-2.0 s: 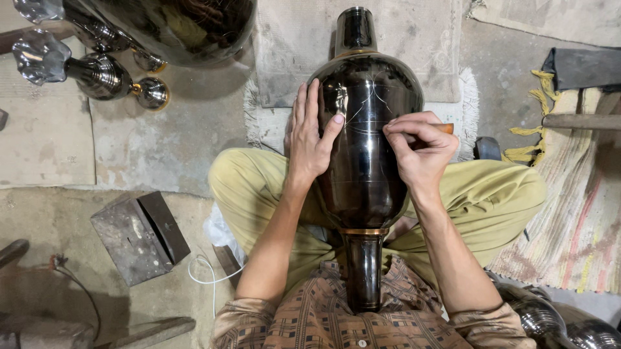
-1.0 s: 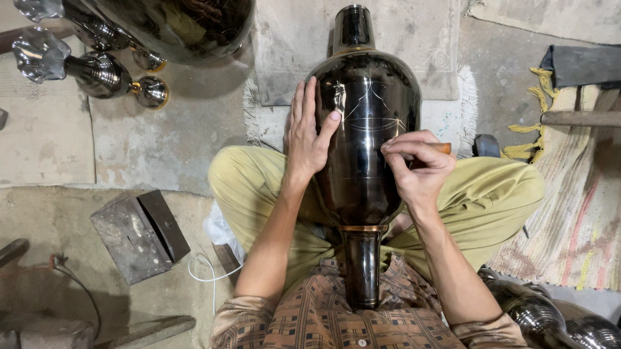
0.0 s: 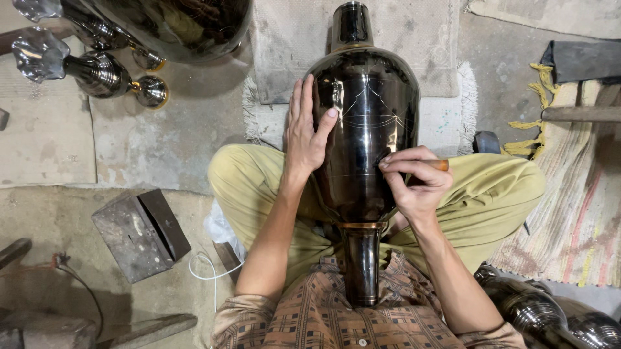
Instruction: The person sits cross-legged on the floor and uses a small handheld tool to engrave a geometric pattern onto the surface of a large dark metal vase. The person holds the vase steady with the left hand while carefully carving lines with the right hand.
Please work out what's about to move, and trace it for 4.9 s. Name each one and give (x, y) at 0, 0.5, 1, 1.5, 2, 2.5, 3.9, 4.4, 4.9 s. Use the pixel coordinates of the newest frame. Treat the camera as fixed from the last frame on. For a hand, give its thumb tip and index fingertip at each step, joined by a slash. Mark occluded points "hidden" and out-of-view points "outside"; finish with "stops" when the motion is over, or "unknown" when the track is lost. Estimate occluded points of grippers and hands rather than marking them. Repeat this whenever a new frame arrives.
orange-handled engraving tool: (417, 165) (418, 174) (431, 120) (434, 118) (428, 109) (424, 109) (425, 121) (425, 129) (425, 136)
right hand: (386, 166)/(385, 165) (388, 175)/(387, 176) (428, 108)/(420, 123) (417, 117)/(420, 107) (391, 114)/(398, 95) (389, 111)/(392, 108) (390, 125)/(393, 122) (390, 132)/(393, 131) (392, 138)/(393, 138)

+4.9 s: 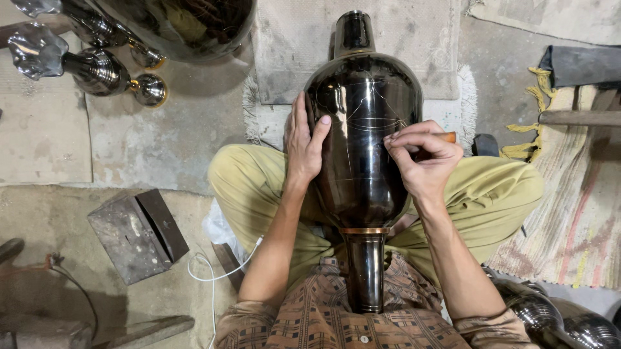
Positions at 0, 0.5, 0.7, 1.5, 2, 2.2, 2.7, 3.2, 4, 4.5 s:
orange-handled engraving tool: (425, 140) (425, 146) (425, 148) (424, 158) (424, 166) (425, 169) (432, 159) (430, 140) (428, 109) (421, 104)
right hand: (392, 142)/(393, 141) (392, 149)/(393, 149) (392, 152)/(393, 151) (391, 158)/(393, 159) (390, 167)/(393, 167) (391, 171)/(393, 171) (410, 159)/(412, 160) (418, 115)/(401, 136) (394, 114)/(403, 94) (386, 107)/(389, 100)

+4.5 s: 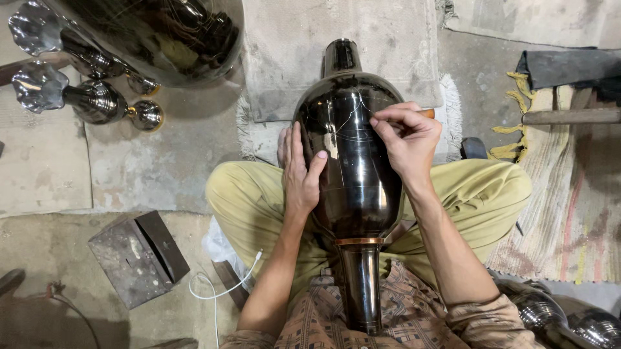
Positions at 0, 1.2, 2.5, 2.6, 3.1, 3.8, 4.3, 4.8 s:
orange-handled engraving tool: (408, 116) (410, 132) (411, 150) (411, 151) (411, 160) (411, 174) (411, 180) (450, 145)
right hand: (375, 121)/(376, 115) (380, 135)/(380, 131) (379, 152)/(381, 149) (379, 154)/(381, 151) (380, 161)/(381, 160) (381, 176)/(381, 177) (380, 182)/(382, 184) (443, 129)/(433, 134)

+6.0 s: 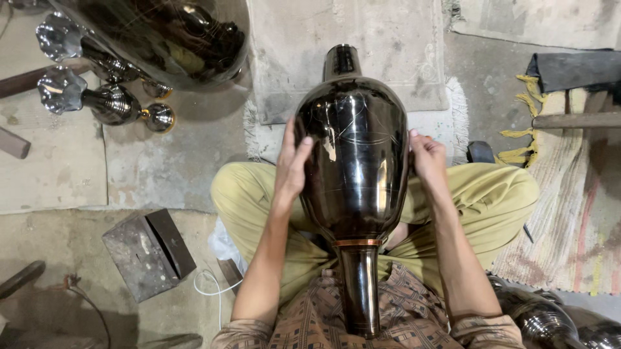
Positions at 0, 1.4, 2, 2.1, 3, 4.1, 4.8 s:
orange-handled engraving tool: hidden (402, 124) (403, 127) (404, 127) (405, 135) (406, 144) (407, 154)
left hand: (306, 137)/(284, 115) (326, 148)/(302, 118) (326, 147)/(302, 118) (327, 147)/(303, 119) (326, 147)/(303, 118) (317, 154)/(301, 118) (318, 155)/(301, 118)
right hand: (415, 131)/(403, 143) (372, 128)/(376, 118) (374, 131)/(375, 129) (375, 131)/(376, 127) (377, 138)/(376, 136) (377, 146)/(378, 145) (379, 155)/(380, 156)

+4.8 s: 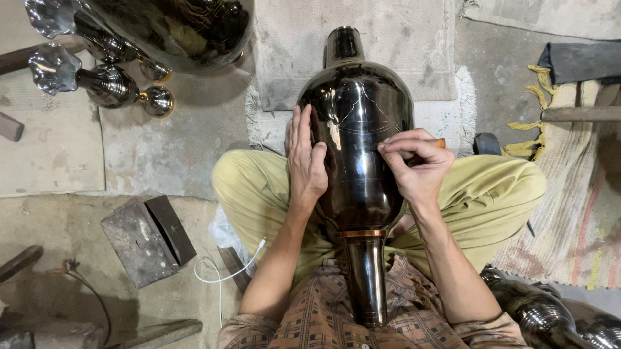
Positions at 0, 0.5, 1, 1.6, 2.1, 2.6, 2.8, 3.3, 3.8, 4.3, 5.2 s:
large dark metal vase: (357, 150) (356, 150) (356, 150) (357, 150) (356, 150) (354, 152) (356, 150) (357, 152) (356, 150) (363, 133) (379, 139)
orange-handled engraving tool: (415, 144) (416, 155) (417, 165) (417, 171) (446, 143) (435, 120) (430, 110) (433, 121) (427, 126) (434, 143) (429, 217)
left hand: (321, 144)/(303, 105) (321, 145)/(304, 106) (318, 145)/(302, 106) (316, 145)/(303, 106) (306, 139)/(299, 105) (293, 141)/(289, 117) (296, 147)/(292, 119) (298, 126)/(294, 109) (312, 126)/(294, 102) (332, 135)/(304, 109) (376, 149)/(344, 117)
right hand: (385, 146)/(386, 147) (385, 157)/(386, 159) (386, 167)/(387, 168) (388, 173)/(388, 174) (447, 115)/(431, 139) (417, 108)/(410, 112) (413, 101)/(411, 96) (415, 117)/(417, 104) (417, 120)/(416, 109) (421, 140)/(421, 125) (397, 228)/(422, 195)

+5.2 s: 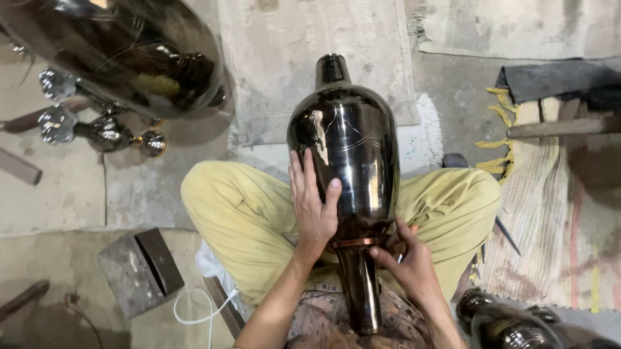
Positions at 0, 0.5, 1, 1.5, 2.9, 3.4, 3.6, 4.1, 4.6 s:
orange-handled engraving tool: (408, 241) (390, 259) (385, 266) (428, 227) (381, 128) (381, 127) (383, 130) (388, 142) (393, 147)
left hand: (336, 179)/(307, 150) (334, 187)/(301, 155) (348, 168)/(309, 118) (336, 171)/(312, 128) (320, 148)/(307, 109) stops
right hand: (374, 254)/(400, 219) (352, 279)/(380, 244) (347, 284)/(369, 248) (406, 243)/(405, 225) (355, 134)/(351, 133) (357, 135)/(351, 134) (359, 139)/(352, 138) (365, 151)/(358, 151) (368, 154)/(364, 154)

